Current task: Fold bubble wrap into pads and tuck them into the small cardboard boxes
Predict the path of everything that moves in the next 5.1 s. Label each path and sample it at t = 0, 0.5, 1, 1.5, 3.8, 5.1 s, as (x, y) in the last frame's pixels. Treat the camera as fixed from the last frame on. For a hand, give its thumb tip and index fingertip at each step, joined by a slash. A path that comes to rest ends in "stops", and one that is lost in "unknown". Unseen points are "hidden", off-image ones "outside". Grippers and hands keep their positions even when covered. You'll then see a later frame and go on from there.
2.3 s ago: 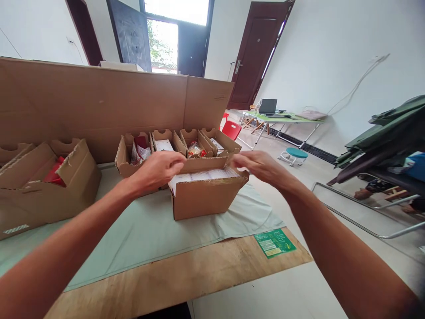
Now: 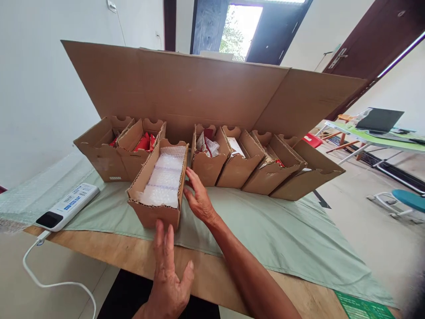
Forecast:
small cardboard box filled with white bubble wrap: (161, 186) (174, 151) stops
small cardboard box with red snack packets: (141, 149) (141, 149) (141, 149) (134, 177) (248, 190) (235, 186)
clear bubble wrap sheet: hidden hidden hidden hidden (54, 179) (185, 232)
left hand: (183, 254)/(169, 226) (182, 198)/(182, 180) (144, 207)/(147, 199) (94, 199)/(97, 190) (60, 178)/(55, 184) (196, 218)/(194, 190)
right hand: (186, 191)/(183, 172) (189, 208)/(182, 200) (157, 173)/(154, 155) (153, 194)/(147, 195) (239, 227)/(245, 227) (254, 225)/(254, 213)

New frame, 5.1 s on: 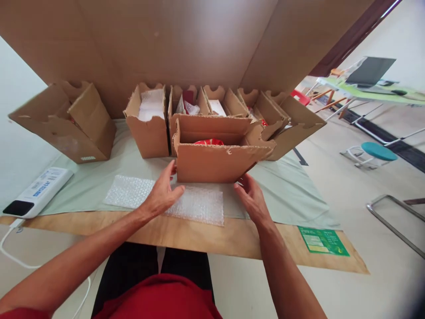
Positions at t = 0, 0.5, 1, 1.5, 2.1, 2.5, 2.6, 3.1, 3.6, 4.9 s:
clear bubble wrap sheet: (169, 200) (171, 207) (186, 213) (187, 212) (185, 226) (155, 216) (148, 215) (155, 212) (161, 216) (141, 216)
left hand: (179, 187)/(175, 161) (145, 194)/(143, 195) (168, 211)/(175, 199) (138, 209)/(141, 196) (170, 227)/(177, 220) (170, 242)/(177, 242) (159, 240)/(165, 245) (136, 213)/(134, 201) (138, 214)/(139, 204) (138, 231)/(141, 220)
right hand: (236, 186)/(237, 175) (220, 204)/(221, 207) (241, 213)/(244, 201) (249, 222)/(245, 215) (241, 221)/(247, 211) (175, 206)/(178, 193) (163, 200)/(167, 187) (181, 199)/(183, 196) (180, 203)/(180, 198) (157, 223)/(160, 212)

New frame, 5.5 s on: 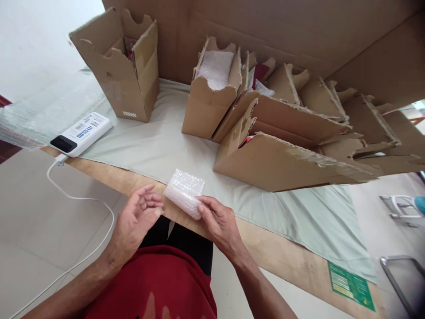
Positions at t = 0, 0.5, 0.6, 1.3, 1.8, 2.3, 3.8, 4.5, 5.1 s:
small cardboard box with red snack packets: (279, 148) (279, 148) (279, 148) (279, 148) (299, 150) (323, 144) (153, 157) (154, 127) (167, 128)
clear bubble wrap sheet: (185, 193) (188, 222) (192, 221) outside (352, 150) outside stops
left hand: (162, 206)/(155, 187) (190, 220)/(182, 183) (197, 222)/(192, 186) (273, 176)/(304, 130) (264, 158)/(290, 159) (250, 161)/(277, 122) (149, 210)/(128, 183) (161, 196)/(146, 170) (147, 161)/(136, 142)
right hand: (199, 205)/(192, 202) (212, 227)/(211, 197) (208, 238)/(206, 208) outside (311, 152)/(303, 150) outside/(412, 181) (194, 161)/(204, 139) (178, 162)/(175, 143) (177, 165)/(173, 146)

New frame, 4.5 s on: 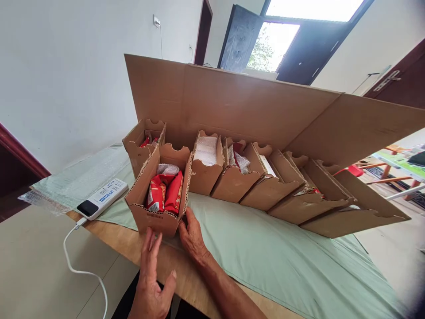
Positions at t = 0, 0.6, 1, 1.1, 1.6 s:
small cardboard box with red snack packets: (161, 191) (171, 191) (169, 185) (171, 177) (166, 176)
left hand: (164, 261)/(153, 232) (154, 223)/(145, 204) (152, 216)/(146, 199) (153, 210)/(148, 195) (153, 201)/(147, 186)

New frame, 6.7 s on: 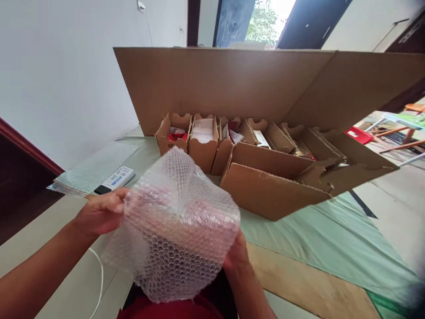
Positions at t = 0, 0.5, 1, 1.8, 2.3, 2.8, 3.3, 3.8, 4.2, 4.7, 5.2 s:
small cardboard box with taped flap and red packets: (276, 183) (276, 183) (276, 183) (273, 184) (270, 177) stops
clear bubble wrap sheet: (174, 226) (195, 218) (218, 236) (231, 244) (223, 235) (220, 239) (232, 230) (229, 231) (227, 232) (216, 236) (204, 217)
left hand: (130, 198)/(131, 205) (169, 212)/(162, 214) (206, 192)/(203, 197) (237, 203)/(234, 176) (185, 268)/(207, 237) (168, 261)/(197, 237) (190, 205)/(187, 208) (183, 209)/(182, 195) (181, 210)/(175, 210) (190, 181)/(191, 177) (189, 226)/(199, 210)
right hand: (228, 212)/(194, 209) (244, 218)/(243, 220) (268, 295)/(261, 308) (286, 203)/(285, 200) (283, 315)/(270, 270) (284, 297)/(266, 276) (292, 263)/(294, 274) (285, 254)/(289, 250) (273, 246)/(277, 247) (242, 286)/(248, 256) (236, 237)/(217, 227)

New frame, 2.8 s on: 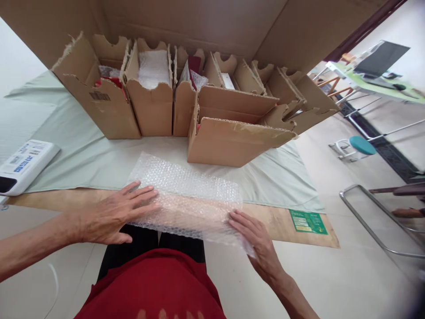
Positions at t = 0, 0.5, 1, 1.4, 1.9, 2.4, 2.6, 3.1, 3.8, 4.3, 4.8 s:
clear bubble wrap sheet: (186, 202) (196, 193) (195, 193) (194, 193) (180, 202) (161, 188) (158, 171) (160, 170) (163, 172) stops
left hand: (133, 236)/(161, 206) (148, 176)/(146, 179) (143, 181)/(141, 164) (141, 182)/(134, 183) (144, 146)/(146, 141) (147, 200)/(159, 179) (149, 198)/(147, 169) (150, 195)/(154, 184) (152, 191)/(156, 187) (155, 203)/(158, 193) (156, 184)/(156, 173)
right hand: (240, 232)/(228, 221) (249, 207)/(249, 214) (245, 200)/(248, 195) (236, 194)/(239, 194) (207, 238)/(213, 209) (196, 206)/(178, 196) (176, 164)/(172, 160) (179, 189)/(175, 180) (171, 207)/(168, 183) (174, 196)/(165, 194) (169, 197)/(161, 188)

